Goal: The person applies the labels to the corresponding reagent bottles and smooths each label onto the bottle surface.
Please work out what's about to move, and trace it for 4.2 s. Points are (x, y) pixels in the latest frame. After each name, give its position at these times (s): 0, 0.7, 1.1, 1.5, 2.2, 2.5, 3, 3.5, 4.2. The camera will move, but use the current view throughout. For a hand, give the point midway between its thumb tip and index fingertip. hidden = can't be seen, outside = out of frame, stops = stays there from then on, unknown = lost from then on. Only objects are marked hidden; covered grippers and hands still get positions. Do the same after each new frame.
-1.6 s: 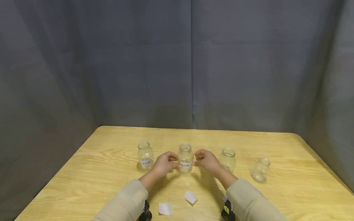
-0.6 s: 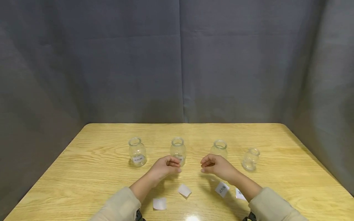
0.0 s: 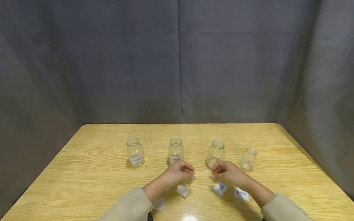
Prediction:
white printed label: (220, 188) (220, 189) (219, 188) (218, 184) (216, 170) (215, 169) (215, 175) (213, 178) (212, 179)
left hand: (194, 171) (206, 180) (209, 180) (213, 180) (211, 164) (209, 164) (207, 167) (205, 171) (204, 171)
right hand: (210, 170) (219, 181) (220, 184) (220, 179) (218, 166) (214, 163) (213, 168) (211, 170) (210, 171)

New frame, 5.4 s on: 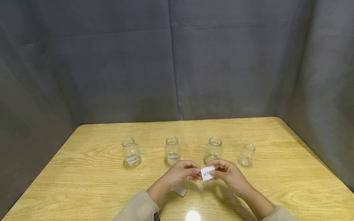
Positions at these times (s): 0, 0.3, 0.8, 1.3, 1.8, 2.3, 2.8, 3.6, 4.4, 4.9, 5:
right hand: (207, 165) (206, 166) (206, 166) (206, 167) (206, 167) (206, 168) (207, 170) (206, 167) (208, 170) (205, 172) (205, 172)

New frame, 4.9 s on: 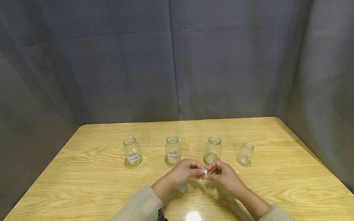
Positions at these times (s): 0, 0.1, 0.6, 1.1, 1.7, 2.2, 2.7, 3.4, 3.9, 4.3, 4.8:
white printed label: (206, 172) (207, 173) (207, 174) (210, 175) (214, 177) (217, 179) (220, 178) (222, 172) (220, 174) (219, 173) (218, 169)
blank label backing paper: hidden hidden hidden (205, 175) (205, 177) (205, 178) (205, 180) (209, 188) stops
left hand: (204, 168) (205, 169) (205, 169) (202, 168) (201, 170) (200, 171) (201, 173) (207, 175) (209, 166) (212, 166) (211, 164)
right hand: (204, 170) (205, 170) (205, 170) (207, 168) (212, 170) (215, 173) (220, 173) (221, 169) (219, 169) (217, 169) (220, 164)

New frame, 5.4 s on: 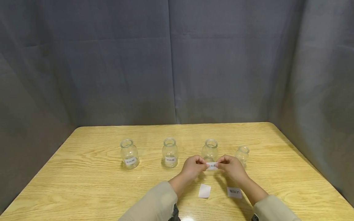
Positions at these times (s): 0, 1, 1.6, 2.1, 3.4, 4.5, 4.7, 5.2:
left hand: (207, 163) (206, 160) (206, 159) (205, 159) (203, 156) (203, 156) (201, 156) (202, 168)
right hand: (214, 161) (214, 159) (214, 158) (215, 157) (211, 156) (211, 156) (214, 157) (221, 168)

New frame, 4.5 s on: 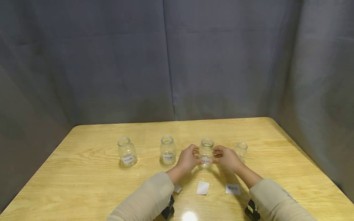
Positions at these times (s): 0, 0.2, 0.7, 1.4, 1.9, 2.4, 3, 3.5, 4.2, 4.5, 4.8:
white printed label: (233, 189) (233, 189) (233, 189) (233, 189) (232, 189) (232, 190) (231, 185) (228, 177) (228, 166) (227, 165) (224, 170)
left hand: (201, 153) (200, 153) (200, 165) (216, 174) (221, 178) (225, 178) (223, 176) (221, 169) (220, 164) (221, 166) (219, 162)
right hand: (210, 153) (212, 153) (219, 164) (229, 179) (230, 186) (230, 186) (228, 176) (225, 168) (225, 164) (225, 161) (222, 165)

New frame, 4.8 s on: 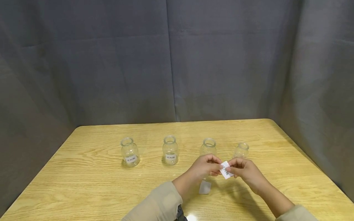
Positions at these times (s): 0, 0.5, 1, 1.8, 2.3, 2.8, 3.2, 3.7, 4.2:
left hand: (221, 162) (218, 163) (216, 164) (215, 166) (213, 164) (218, 166) (220, 167) (218, 166) (214, 167)

